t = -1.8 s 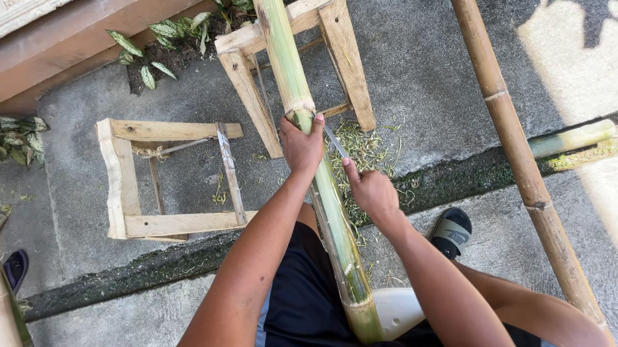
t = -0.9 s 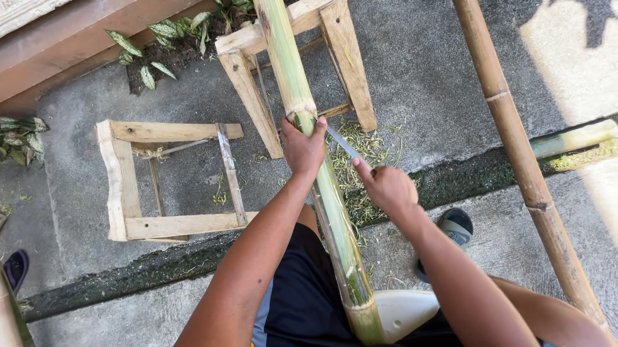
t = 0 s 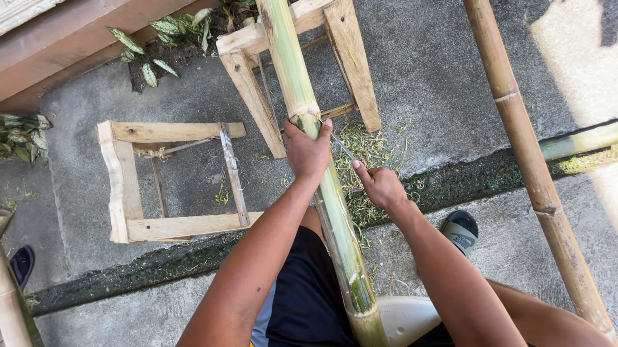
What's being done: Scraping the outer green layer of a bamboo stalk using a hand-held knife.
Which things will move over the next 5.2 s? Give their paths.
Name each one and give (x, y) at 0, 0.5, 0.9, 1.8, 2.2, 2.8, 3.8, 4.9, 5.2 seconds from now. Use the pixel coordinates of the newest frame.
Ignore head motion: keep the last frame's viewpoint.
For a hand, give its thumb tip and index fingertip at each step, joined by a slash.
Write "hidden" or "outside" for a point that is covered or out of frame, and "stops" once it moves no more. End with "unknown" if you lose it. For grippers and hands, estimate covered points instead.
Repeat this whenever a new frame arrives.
kitchen knife with dark handle: (351, 158) (348, 160) (360, 154) (352, 154) (357, 152) (351, 158) (362, 147) (354, 158) (347, 158)
right hand: (354, 162)/(369, 193) (353, 165)/(363, 199) (363, 157)/(376, 185) (353, 157)/(363, 186) (359, 158)/(372, 184) (354, 161)/(361, 193) (365, 152)/(383, 178) (358, 165)/(372, 195) (350, 165)/(362, 198)

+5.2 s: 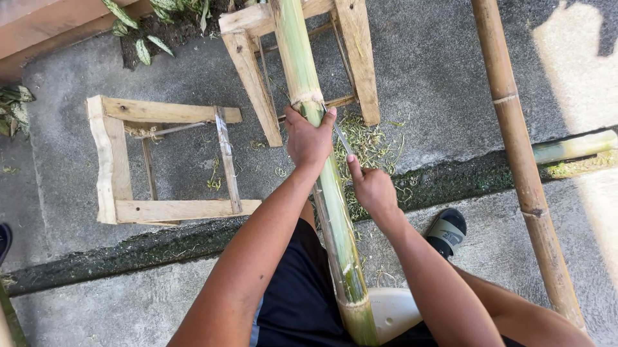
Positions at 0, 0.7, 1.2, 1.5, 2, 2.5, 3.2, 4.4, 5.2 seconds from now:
left hand: (335, 110)/(285, 107) (332, 109)/(281, 107) (337, 108)/(285, 105) (334, 109)/(283, 106) (335, 109)/(284, 107) (336, 110)/(284, 108) (333, 110)/(282, 110) (328, 118)/(278, 120) (324, 118)/(279, 119)
right hand: (350, 157)/(360, 192) (348, 157)/(359, 192) (356, 156)/(370, 190) (357, 156)/(370, 188) (350, 158)/(360, 191) (351, 157)/(362, 191) (347, 159)/(356, 195) (357, 163)/(378, 197) (346, 166)/(362, 205)

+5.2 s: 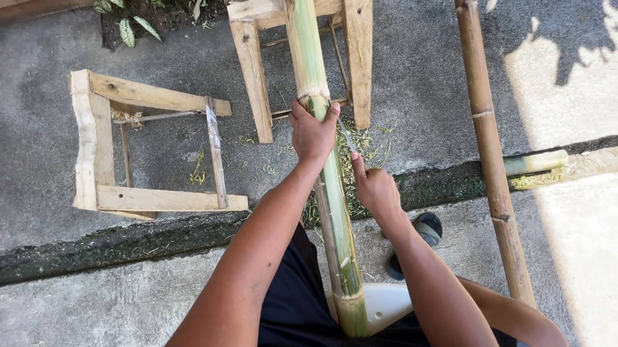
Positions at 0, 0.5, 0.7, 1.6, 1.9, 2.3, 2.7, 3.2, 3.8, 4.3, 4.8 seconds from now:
kitchen knife with dark handle: (351, 147) (363, 146) (354, 147) (353, 147) (366, 143) (352, 149) (354, 146) (360, 142) (362, 140) (353, 144) (352, 143)
right hand: (354, 154)/(364, 194) (365, 153)/(382, 186) (356, 155)/(366, 191) (356, 154)/(366, 190) (368, 149)/(387, 181) (354, 154)/(363, 188) (356, 151)/(368, 188) (362, 148)/(378, 180) (363, 146)/(379, 180) (353, 148)/(362, 189) (353, 148)/(363, 189)

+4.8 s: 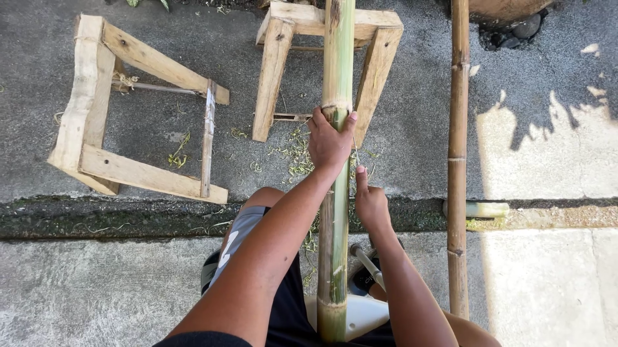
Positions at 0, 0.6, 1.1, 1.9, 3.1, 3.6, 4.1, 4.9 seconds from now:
kitchen knife with dark handle: (358, 162) (361, 164) (359, 164) (370, 166) (394, 181) (414, 218) (397, 198) (376, 197)
green bamboo stalk: (336, 123) (336, 125) (337, 124) (340, 126) (345, 126) (327, 125) (299, 125) (332, 147)
left hand: (355, 115)/(314, 108) (355, 119)/(313, 109) (355, 117)/(315, 110) (352, 118)/(315, 113) (344, 114)/(318, 113) (340, 106)/(326, 120) (364, 147)/(350, 115) (362, 225)/(341, 218)
right hand: (360, 167)/(360, 207) (365, 170)/(366, 209) (362, 169)/(362, 209) (368, 170)/(378, 201) (401, 180)/(393, 214) (406, 235)/(415, 246) (394, 217)/(403, 218) (376, 211)/(382, 216)

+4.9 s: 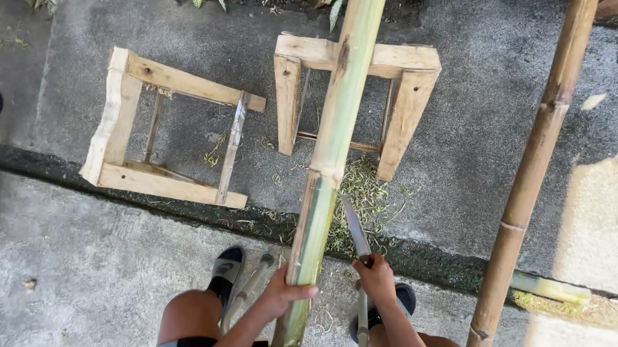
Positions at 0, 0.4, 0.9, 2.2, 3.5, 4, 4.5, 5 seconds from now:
kitchen knife with dark handle: (360, 244) (353, 248) (375, 263) (255, 304) (245, 286) (252, 276) (237, 266) (254, 260)
green bamboo stalk: (324, 181) (329, 180) (313, 191) (295, 188) stops
left hand: (317, 287)/(309, 267) (316, 294)/(301, 276) (295, 303)/(280, 277) (249, 295)/(260, 301) (239, 277)/(248, 283) (248, 264)/(255, 274) (233, 256)/(241, 266) (250, 250)/(256, 259)
right hand: (356, 261)/(365, 264) (342, 253)/(347, 256) (354, 271)/(361, 274) (287, 294)/(293, 277) unknown

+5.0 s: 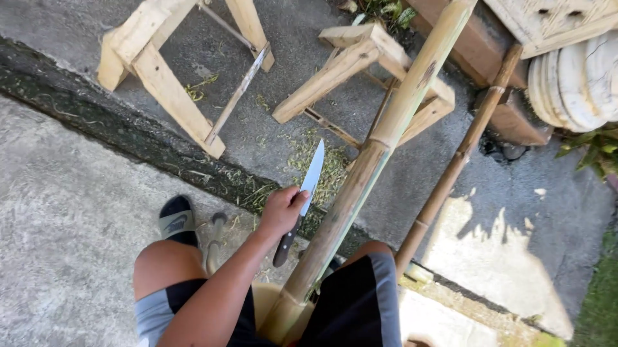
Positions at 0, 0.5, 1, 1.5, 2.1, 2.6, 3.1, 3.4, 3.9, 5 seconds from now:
kitchen knife with dark handle: (303, 202) (258, 199) (249, 198) (302, 217) (350, 145) (352, 146) (351, 142) (352, 142) (356, 144) (359, 141)
left hand: (308, 192)/(301, 203) (258, 183)/(259, 189) (246, 197)/(243, 203) (308, 205)/(291, 212) (386, 155)/(354, 161) (387, 152)/(355, 161) (385, 150)/(355, 160) (387, 150)/(358, 160) (388, 153)/(359, 162) (391, 150)/(362, 158)
right hand: (431, 332)/(426, 329) (273, 285)/(275, 282) (281, 272)/(288, 271) (340, 196)/(343, 190) (383, 158)/(371, 174) (388, 157)/(375, 172) (388, 153)/(375, 170) (388, 153)/(376, 175) stops

